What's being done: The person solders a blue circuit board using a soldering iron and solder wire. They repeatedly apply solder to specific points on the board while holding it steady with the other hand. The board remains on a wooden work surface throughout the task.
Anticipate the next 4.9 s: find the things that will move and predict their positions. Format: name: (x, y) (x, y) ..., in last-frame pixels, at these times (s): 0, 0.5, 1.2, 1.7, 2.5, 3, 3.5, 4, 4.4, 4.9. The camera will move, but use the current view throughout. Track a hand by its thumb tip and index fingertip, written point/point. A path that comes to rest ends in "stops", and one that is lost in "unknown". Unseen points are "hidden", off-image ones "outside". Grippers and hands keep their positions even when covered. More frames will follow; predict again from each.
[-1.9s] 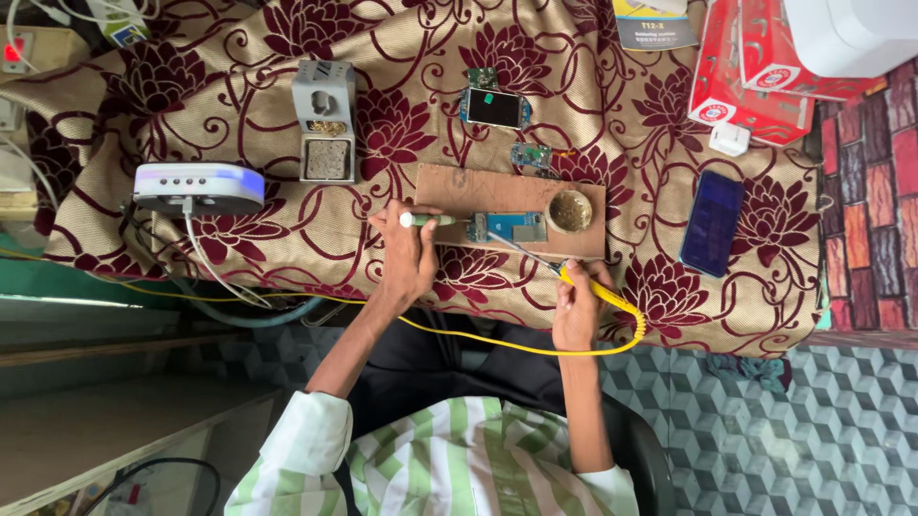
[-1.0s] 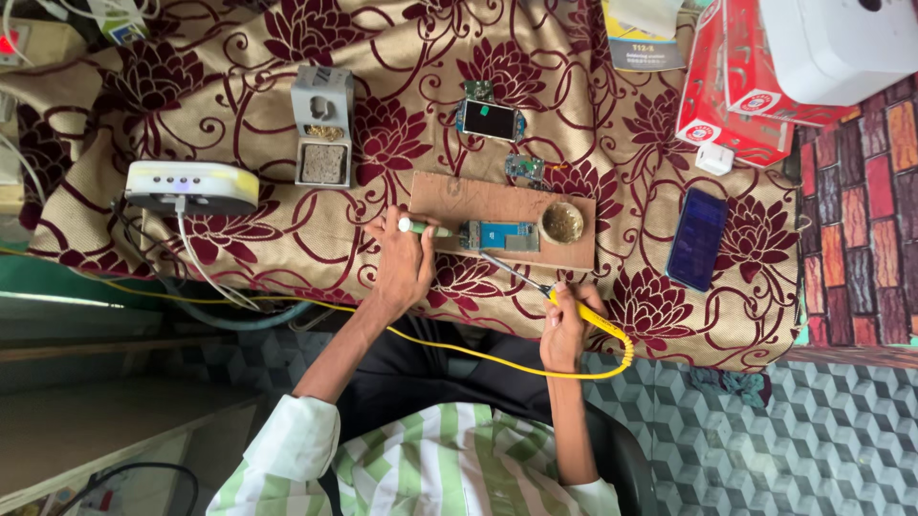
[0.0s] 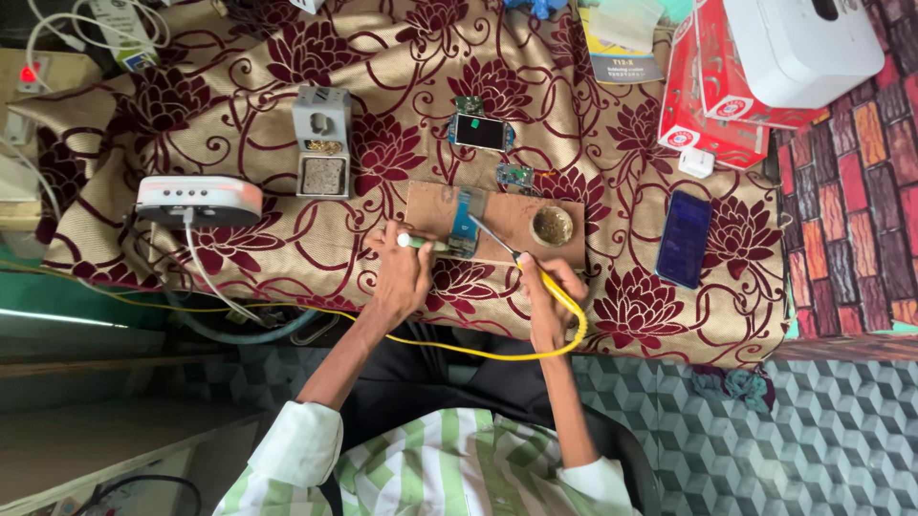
yellow soldering iron: (536, 271) (562, 283) (569, 287) (559, 283) (559, 279) (562, 280) (565, 283) (564, 281) (560, 277) (556, 273)
left hand: (429, 244)/(433, 240) (412, 236)/(420, 231) (422, 245)/(422, 242) (415, 243)/(414, 243) (418, 250)/(419, 248) (412, 239)/(419, 241) (421, 233)/(423, 231) (426, 234)/(425, 234) stops
right hand: (526, 258)/(529, 273) (555, 295)/(570, 279) (590, 277)/(571, 295) (575, 271)/(561, 281) (574, 269)/(561, 284) (580, 270)/(563, 285) (583, 271)/(567, 285) (581, 270)/(567, 286) (578, 267)/(563, 281) (571, 263)/(554, 278)

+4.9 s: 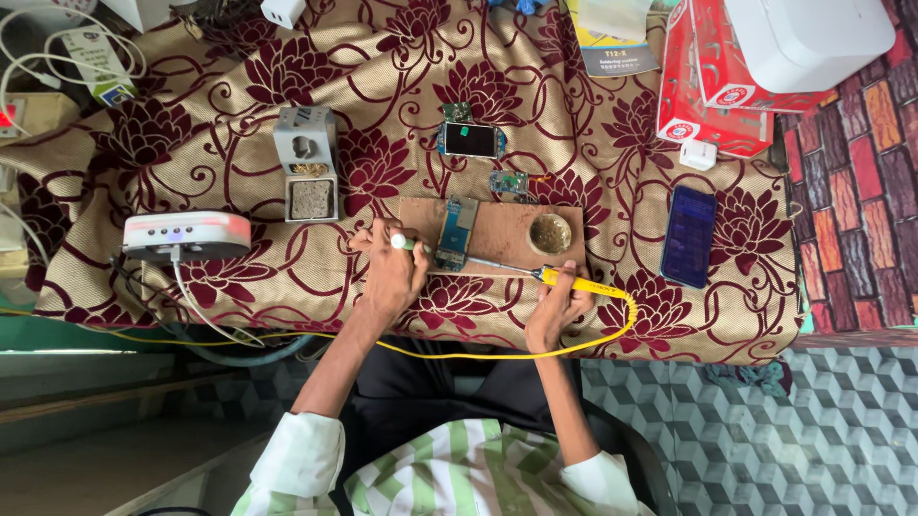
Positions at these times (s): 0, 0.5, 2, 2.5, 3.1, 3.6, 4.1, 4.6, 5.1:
yellow soldering iron: (554, 277) (553, 279) (548, 283) (548, 279) (554, 279) (570, 281) (566, 277) (566, 279) (578, 279)
green screwdriver with white cap: (410, 245) (407, 241) (413, 247) (414, 243) (415, 247) (413, 257) (445, 258) (370, 282) (446, 211)
left hand: (424, 248)/(420, 244) (420, 245)/(418, 241) (423, 250)/(417, 241) (423, 248)/(420, 241) (425, 250)/(420, 241) (423, 256)/(419, 247) (425, 276)/(454, 248) (350, 293)/(374, 267) (433, 214)/(453, 210)
right hand: (569, 266)/(553, 281) (569, 268)/(557, 279) (562, 270)/(552, 287) (565, 268)/(555, 285) (570, 269)/(560, 281) (592, 269)/(575, 286) (587, 267)/(575, 280) (590, 265)/(575, 279) (596, 266)/(579, 273)

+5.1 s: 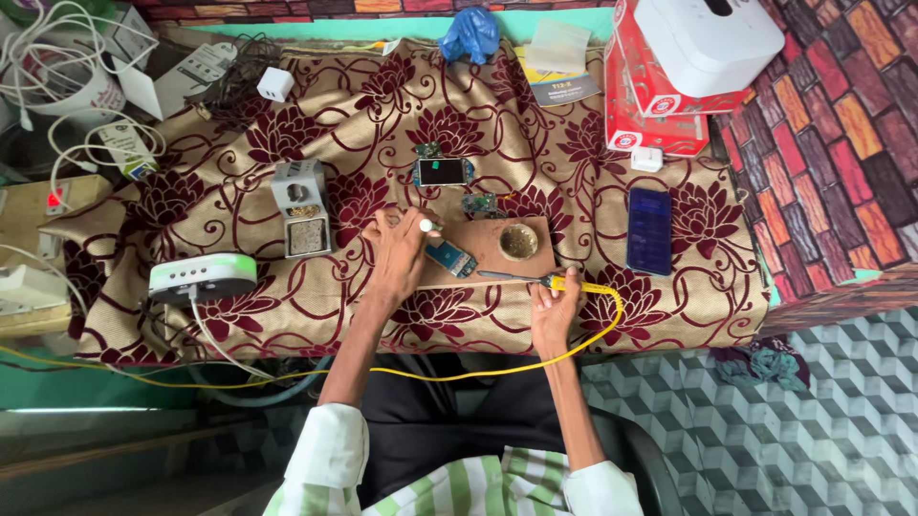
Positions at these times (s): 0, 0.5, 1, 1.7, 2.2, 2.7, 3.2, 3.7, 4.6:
green screwdriver with white cap: (432, 231) (411, 279) (419, 260) (432, 288) (430, 312) (417, 269) (427, 302) (461, 241) (448, 247)
long blue circuit board: (446, 255) (442, 266) (427, 267) (445, 271) (443, 271) (455, 262) (451, 264) (459, 269) (452, 267)
left hand: (420, 234)/(437, 229) (405, 286)/(417, 269) (408, 262)/(423, 250) (425, 287)/(434, 267) (420, 319)/(431, 313) (407, 283)/(415, 265) (421, 308)/(426, 290) (449, 251)/(456, 237) (442, 264)/(442, 242)

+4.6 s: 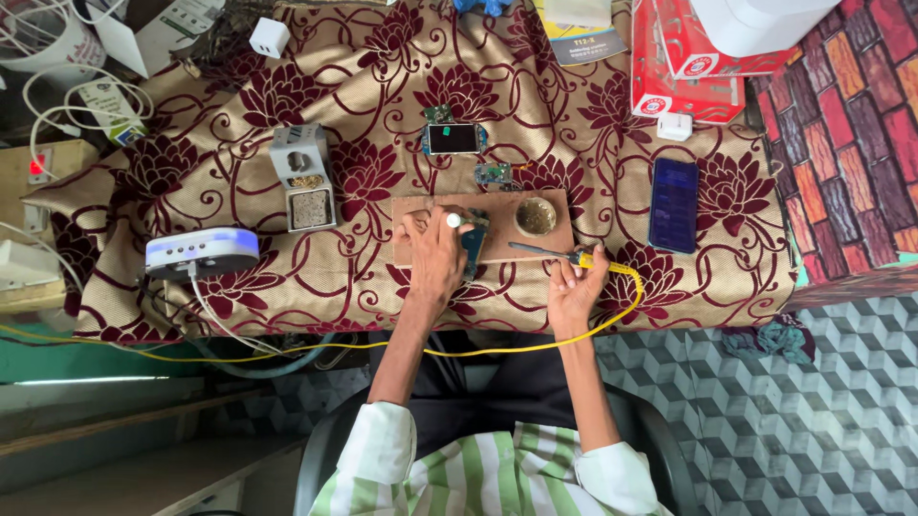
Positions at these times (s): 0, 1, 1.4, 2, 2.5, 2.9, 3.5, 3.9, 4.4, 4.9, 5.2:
yellow soldering iron: (587, 261) (583, 266) (579, 271) (538, 259) (528, 258) stops
green screwdriver with white cap: (463, 225) (423, 217) (416, 219) (411, 221) (399, 226) (407, 227) (405, 231) (408, 228) (405, 225) stops
long blue circuit board: (469, 248) (436, 258) stops
left hand: (457, 243)/(457, 221) (414, 231)/(420, 216) (412, 222)/(426, 214) (417, 219)/(422, 219) (405, 228)/(401, 228) (414, 228)/(413, 223) (412, 232)/(411, 229) (415, 229)/(410, 226) stops
right hand: (601, 247)/(583, 256) (599, 251)/(579, 259) (596, 253)/(577, 264) (553, 246)/(545, 257) (540, 247)/(534, 260) (537, 245)/(533, 261) stops

